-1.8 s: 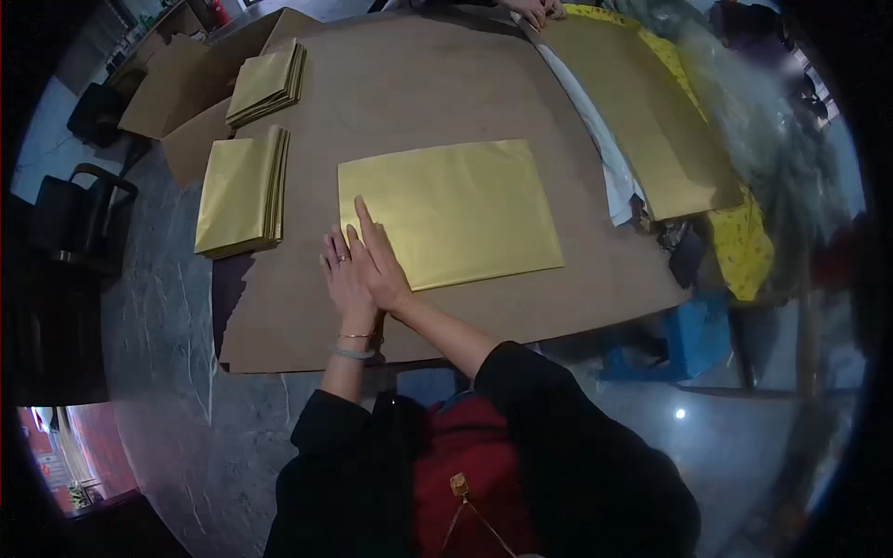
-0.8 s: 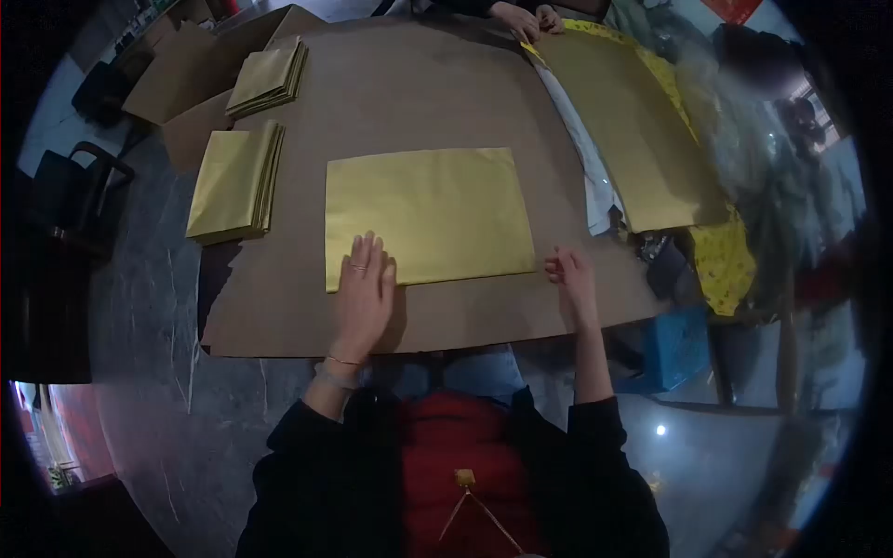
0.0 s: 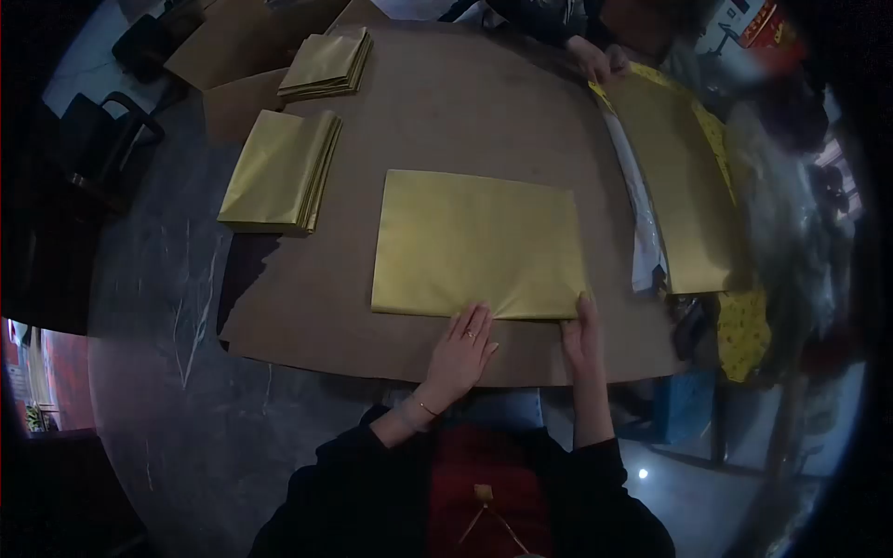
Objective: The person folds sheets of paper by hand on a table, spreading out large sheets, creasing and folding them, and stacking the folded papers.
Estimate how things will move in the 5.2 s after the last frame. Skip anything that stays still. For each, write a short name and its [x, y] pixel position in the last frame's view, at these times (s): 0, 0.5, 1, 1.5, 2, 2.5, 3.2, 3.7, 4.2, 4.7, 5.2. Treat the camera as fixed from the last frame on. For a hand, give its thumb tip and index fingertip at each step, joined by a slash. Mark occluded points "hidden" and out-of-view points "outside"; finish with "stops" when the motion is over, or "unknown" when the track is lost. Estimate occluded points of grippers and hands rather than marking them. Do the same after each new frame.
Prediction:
small folded gold paper sheet: [479, 244] [477, 243] [442, 227] [434, 237] stops
left hand: [494, 346]/[490, 312] [492, 346]/[486, 311] [491, 358]/[484, 317] [488, 361]/[484, 322] [493, 359]/[483, 318] [489, 355]/[479, 319] [464, 393]/[464, 376] [384, 301]/[384, 300] stops
right hand: [583, 296]/[578, 282] [582, 297]/[570, 282] [422, 303]/[412, 255] [392, 305]/[387, 266] [382, 313]/[378, 269] [375, 313]/[379, 267] [372, 314]/[380, 265] [380, 310]/[384, 261] [379, 313]/[382, 264] [399, 307]/[392, 259] [450, 262]/[435, 226]

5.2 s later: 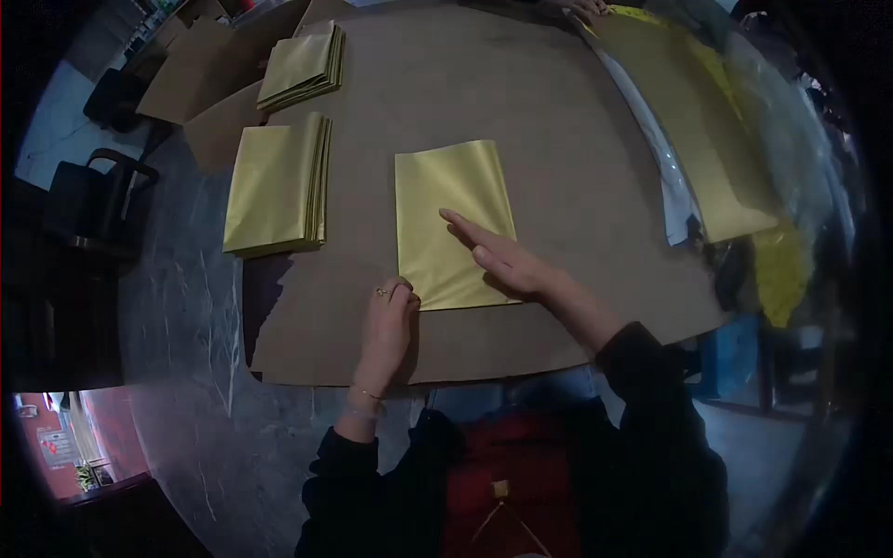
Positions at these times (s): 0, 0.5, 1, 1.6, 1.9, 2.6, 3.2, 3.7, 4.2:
small folded gold paper sheet: [452, 226] [456, 218] [462, 218] [461, 229] [458, 232] [450, 233] [449, 228] [468, 222] [481, 210]
left hand: [413, 305]/[410, 297] [413, 306]/[411, 301] [412, 308]/[410, 303] [411, 305]/[410, 298] [415, 306]/[415, 302] [521, 332]/[496, 296] [456, 330]/[424, 296] [459, 331]/[431, 301] unknown
right hand: [477, 251]/[453, 213] [471, 148]/[464, 127] [461, 228]/[446, 186] [509, 353]/[475, 315] [525, 324]/[514, 292] [525, 334]/[514, 298] [494, 332]/[471, 302] [415, 197]/[398, 177] [456, 297]/[430, 267]

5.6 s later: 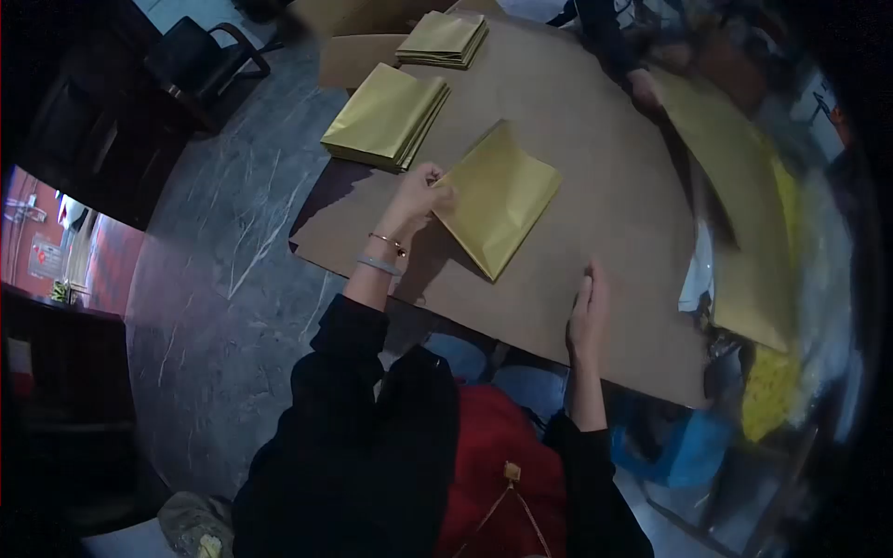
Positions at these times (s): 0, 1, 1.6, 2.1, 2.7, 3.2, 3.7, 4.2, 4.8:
small folded gold paper sheet: [498, 199] [384, 115] [381, 118] [393, 108] stops
left hand: [451, 190]/[442, 181] [333, 120]/[327, 120] [329, 128]/[326, 125] [532, 164]/[545, 149] [712, 299]/[729, 295] [716, 295]/[724, 294] [722, 289]/[724, 290] stops
right hand: [587, 279]/[592, 260] [576, 281]/[578, 264] [575, 282]/[578, 264] [582, 286]/[585, 267] [727, 346]/[740, 335] [726, 328]/[730, 318] [729, 324]/[734, 313] [728, 328]/[732, 320] [730, 325]/[737, 314]

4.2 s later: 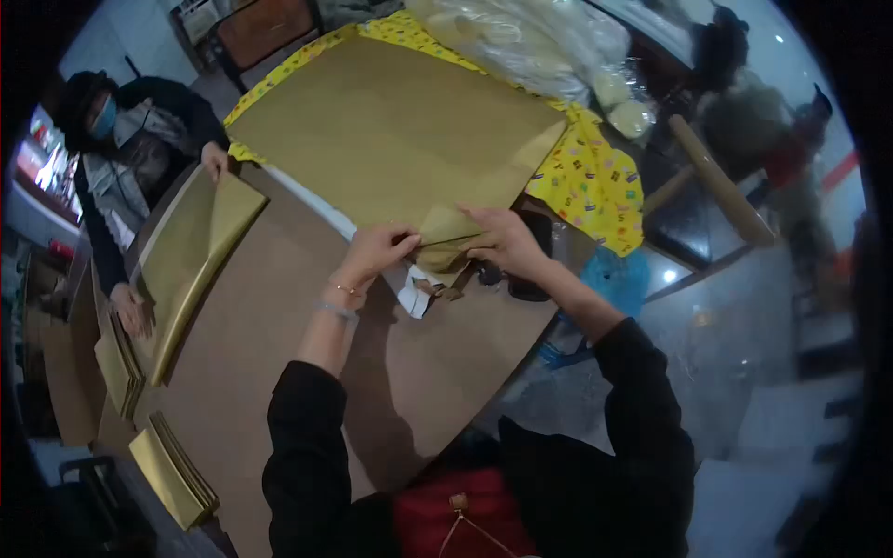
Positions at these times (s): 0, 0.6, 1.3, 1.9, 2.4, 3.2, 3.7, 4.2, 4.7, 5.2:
large gold paper sheet: [398, 128] [393, 133] [397, 123] [393, 130] [395, 128] [402, 126] [387, 108] [386, 173] [394, 320] [422, 351]
left hand: [417, 239]/[415, 237] [420, 245]/[419, 242] [419, 243]/[416, 238] [414, 243]/[414, 241] [418, 243]/[418, 239] [427, 242]/[428, 221] [351, 146]/[360, 159] [367, 354]/[397, 342] [374, 488]/[387, 484] [365, 496]/[371, 486]
right hand: [472, 256]/[465, 245] [469, 251]/[464, 230] [469, 251]/[465, 244] [464, 234]/[464, 228] [460, 241]/[464, 233] [474, 217]/[468, 208] [512, 258]/[511, 239] [564, 225]/[598, 186] [574, 282]/[565, 272] [563, 345]/[553, 340]

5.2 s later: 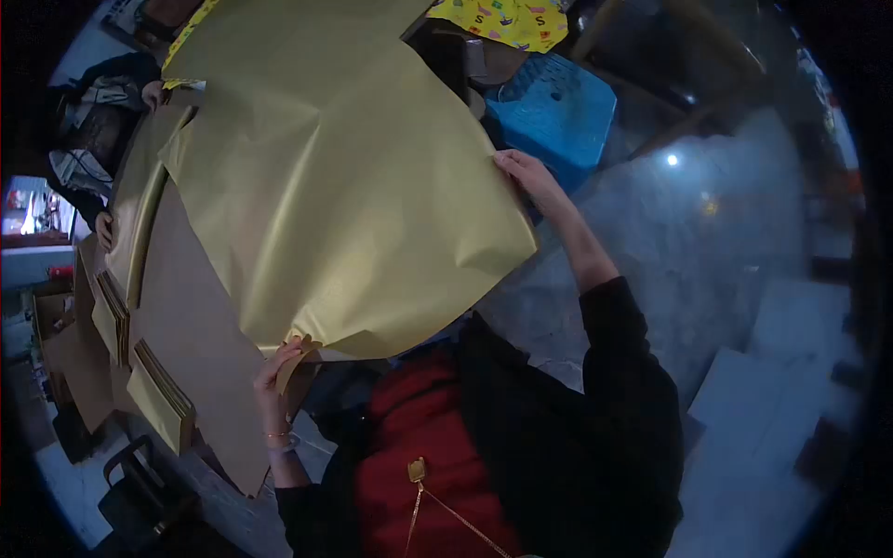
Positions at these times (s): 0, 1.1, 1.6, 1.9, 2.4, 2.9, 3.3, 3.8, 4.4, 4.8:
large gold paper sheet: [356, 202] [349, 201] [342, 195] [331, 189] [238, 285] hidden [86, 452] [134, 332] [160, 286] [185, 279]
left hand: [293, 362]/[298, 349] [294, 361]/[300, 349] [293, 362]/[300, 348] [293, 359]/[298, 345] [204, 446]/[208, 435] [119, 554]/[104, 538] unknown
right hand: [495, 157]/[490, 159] [541, 166]/[539, 158] [522, 177]/[515, 168] [539, 185]/[530, 179] [650, 184]/[621, 159] unknown

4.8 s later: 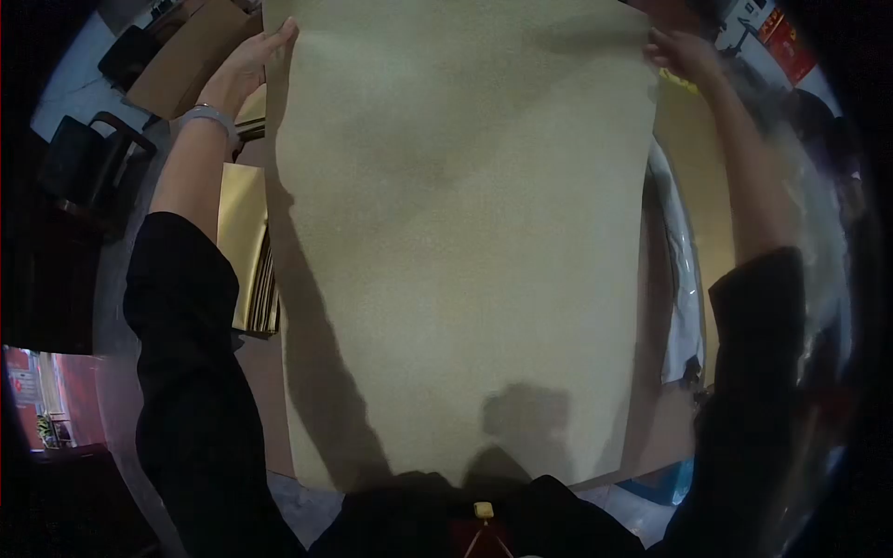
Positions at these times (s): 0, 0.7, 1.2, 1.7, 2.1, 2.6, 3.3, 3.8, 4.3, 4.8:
large gold paper sheet: [460, 230] [493, 202] [535, 292] [523, 312] [522, 312] [521, 310] [518, 312] [521, 312] [513, 318] [509, 315]
left hand: [295, 21]/[295, 31] [299, 130]/[304, 118] [326, 331]/[344, 310] [363, 391]/[376, 377] [351, 402]/[361, 373] [437, 440]/[438, 420] [435, 426]/[445, 410] stops
right hand: [597, 2]/[603, 14] [679, 154]/[669, 150] [686, 314]/[670, 298] [653, 339]/[652, 329] [650, 344]/[653, 331] [650, 342]/[655, 332] [652, 339]/[652, 337] [649, 346]/[647, 341] stops

